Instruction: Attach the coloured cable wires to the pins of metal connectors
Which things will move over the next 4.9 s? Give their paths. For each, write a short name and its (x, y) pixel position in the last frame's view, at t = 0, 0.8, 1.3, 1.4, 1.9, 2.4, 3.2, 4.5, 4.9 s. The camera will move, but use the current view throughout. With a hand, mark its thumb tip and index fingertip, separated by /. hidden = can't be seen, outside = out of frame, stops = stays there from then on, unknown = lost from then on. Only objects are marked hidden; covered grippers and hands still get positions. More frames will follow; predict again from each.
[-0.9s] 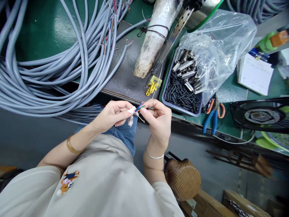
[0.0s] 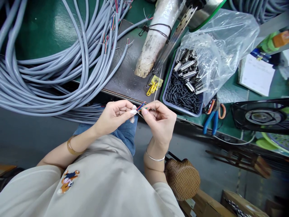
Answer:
grey cable with coloured wires: (137, 110) (138, 110) (137, 110) (137, 110) (134, 109) (135, 107) (134, 107) (119, 112) (109, 113)
thin silver solder wire: (156, 92) (155, 93) (156, 93) (156, 93) (154, 92) (154, 92) (160, 94) (158, 98) (155, 100)
left hand: (143, 112)/(135, 114) (145, 114)/(137, 114) (144, 117)/(136, 113) (142, 117)/(137, 112) (140, 111)/(137, 111) (137, 110)/(135, 113) (141, 108)/(132, 110) (122, 111)/(117, 115) (109, 114)/(106, 116)
right hand: (141, 109)/(141, 112) (142, 106)/(142, 108) (140, 107)/(139, 110) (140, 108)/(140, 111) (139, 106)/(140, 108) (138, 106)/(138, 109) (160, 106)/(151, 100) (168, 115)/(159, 108) (148, 118)/(144, 111)

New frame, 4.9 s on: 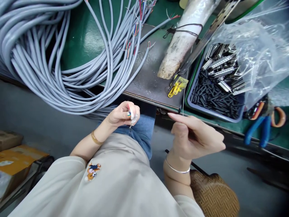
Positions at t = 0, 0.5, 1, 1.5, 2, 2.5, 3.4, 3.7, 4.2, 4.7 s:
grey cable with coloured wires: (131, 115) (137, 116) (151, 109) (154, 108) (154, 109) (155, 109) (129, 127) (126, 128) (141, 113) (174, 114)
thin silver solder wire: (183, 102) (177, 101) (180, 94) (181, 94) (182, 94) (181, 94) (180, 101) (178, 102) (184, 103) (250, 89)
left hand: (132, 115)/(126, 117) (141, 117)/(133, 118) (156, 112)/(145, 111) (162, 110)/(149, 110) (164, 109)/(151, 113) (166, 116)/(154, 115) (132, 125)/(126, 131) (127, 128)/(123, 129) (146, 113)/(140, 114) (177, 115)/(169, 117)
right hand: (173, 121)/(169, 113) (144, 121)/(146, 117) (157, 111)/(155, 115) (160, 111)/(158, 113) (160, 111)/(159, 117) (159, 110)/(157, 108) (181, 116)/(174, 110) (170, 117)/(165, 111) (163, 122)/(165, 126) (243, 88)/(241, 91)

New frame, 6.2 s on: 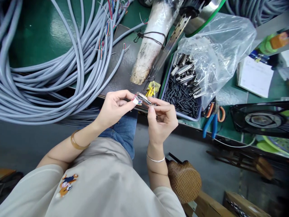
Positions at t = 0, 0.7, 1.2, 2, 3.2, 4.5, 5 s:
grey cable with coloured wires: (136, 101) (137, 96) stops
metal D-sub connector: (145, 99) (146, 94) (146, 96) (146, 93) (143, 94) stops
left hand: (142, 103)/(137, 104) (142, 96)/(137, 100) (144, 97)/(137, 99) (140, 97)/(136, 99) (138, 99)/(135, 101) (139, 99)/(134, 100) (141, 98)/(135, 100)
right hand: (149, 107)/(151, 109) (149, 102)/(150, 104) (149, 104)/(149, 107) (148, 101)/(148, 103) (146, 102)/(148, 104) (145, 100)/(146, 102) (142, 102)/(143, 106)

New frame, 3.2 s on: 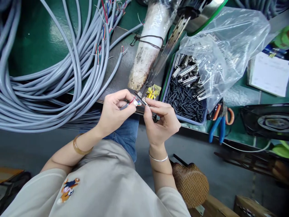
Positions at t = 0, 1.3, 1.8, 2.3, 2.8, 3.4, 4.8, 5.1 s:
grey cable with coloured wires: (134, 102) (133, 101) (134, 102) (134, 110) (134, 109) (134, 109) (134, 98) (134, 98)
metal D-sub connector: (141, 99) (141, 99) (140, 100) (142, 106) (141, 104) (141, 104) (141, 98) (142, 98)
thin silver solder wire: (154, 92) (154, 91) (154, 91) (164, 95) (163, 98) (160, 97) (155, 89) (154, 89)
left hand: (136, 105)/(133, 107) (137, 105)/(132, 106) (139, 104)/(133, 106) (140, 114)/(132, 112) (137, 112)/(131, 110) (139, 112)/(130, 110) (140, 100)/(131, 99) (139, 101)/(131, 100)
right hand: (145, 108)/(147, 110) (144, 106)/(145, 108) (141, 108)/(141, 112) (177, 121)/(189, 118) (170, 125)/(179, 118) (165, 121)/(179, 117) (144, 108)/(145, 112) (143, 107)/(144, 112)

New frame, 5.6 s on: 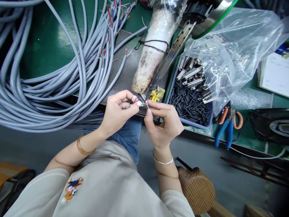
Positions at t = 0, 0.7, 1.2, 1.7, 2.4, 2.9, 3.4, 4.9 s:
grey cable with coloured wires: (137, 102) (136, 101) (137, 104) (136, 105) (137, 101) (136, 101) (138, 108) (138, 101)
left hand: (144, 105)/(136, 104) (143, 105)/(134, 104) (144, 106)/(136, 106) (143, 108)/(135, 108) (142, 103)/(137, 104) (142, 104)/(135, 105) (142, 111)/(135, 111) (142, 102)/(136, 106)
right hand: (147, 110)/(148, 114) (146, 109)/(145, 115) (146, 110)/(147, 114) (145, 111)/(146, 115) (145, 108)/(147, 111) (145, 109)/(146, 112) (152, 114)/(155, 114) (149, 110)/(150, 112)

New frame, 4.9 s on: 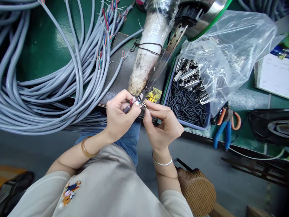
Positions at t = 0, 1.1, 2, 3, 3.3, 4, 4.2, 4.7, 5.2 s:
grey cable with coloured wires: (134, 103) (133, 106) (135, 118) (131, 118) (130, 113) (135, 103) stops
metal D-sub connector: (142, 102) (139, 103) (143, 115) (137, 118) (137, 111) (142, 104) stops
thin silver solder wire: (154, 95) (152, 98) (154, 99) (156, 101) (153, 105) (155, 95) stops
left hand: (139, 104)/(133, 107) (139, 109)/(133, 109) (141, 125)/(134, 118) (136, 121)/(128, 120) (135, 115)/(125, 115) (140, 105)/(131, 107) (140, 103)/(131, 106) stops
right hand: (145, 112)/(146, 114) (143, 114)/(141, 117) (143, 121)/(145, 124) (151, 121)/(150, 121) (156, 125)/(162, 122) (146, 114)/(148, 117) (146, 113)/(148, 115) (145, 112)/(146, 117) (145, 111)/(144, 115)

